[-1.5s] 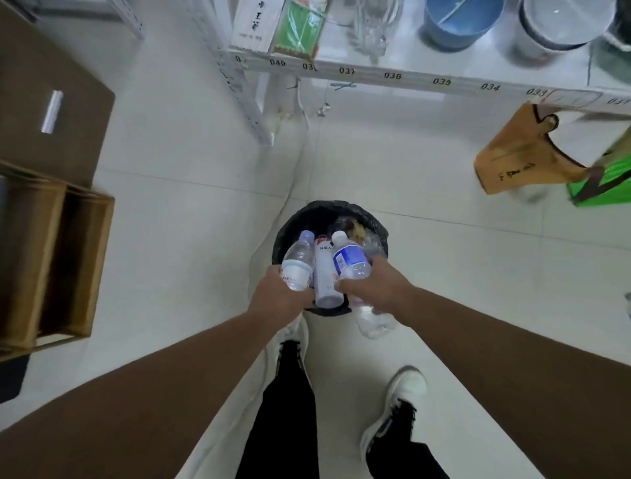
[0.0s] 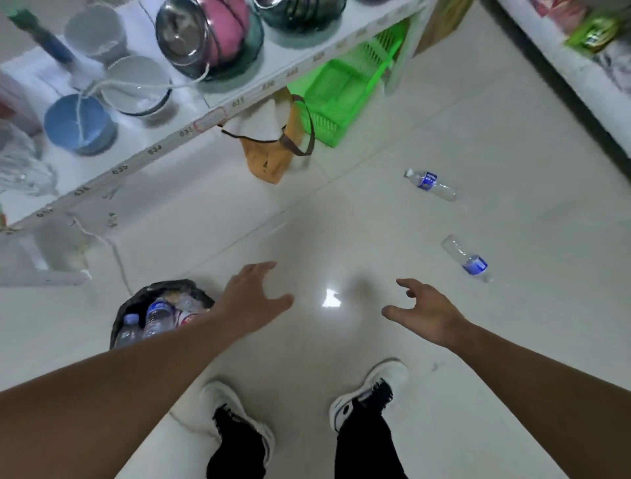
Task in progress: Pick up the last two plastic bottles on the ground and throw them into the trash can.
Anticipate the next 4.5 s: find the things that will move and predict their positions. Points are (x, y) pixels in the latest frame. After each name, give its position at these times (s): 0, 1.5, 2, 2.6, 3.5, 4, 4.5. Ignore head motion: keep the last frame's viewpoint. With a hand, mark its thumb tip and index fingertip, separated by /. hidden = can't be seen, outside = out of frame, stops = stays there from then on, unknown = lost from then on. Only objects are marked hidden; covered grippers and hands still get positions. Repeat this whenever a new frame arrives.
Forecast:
clear bottle with blue and yellow label: (432, 184) (442, 184) (450, 169) (399, 207) (118, 446) (136, 363) (142, 350)
clear plastic bottle with blue label: (467, 259) (478, 244) (518, 219) (501, 213) (179, 353) (158, 317) (155, 324)
left hand: (295, 295)/(275, 262) (429, 193)/(437, 175) (445, 186)/(432, 173) (410, 231)/(385, 225) (148, 447)/(132, 464) (158, 360)/(147, 378) (163, 344)/(149, 363)
right hand: (382, 308)/(396, 280) (466, 260)/(475, 247) (497, 234)/(507, 229) (483, 208)/(478, 196) (184, 364)/(200, 333) (164, 323)/(180, 317) (156, 328)/(175, 321)

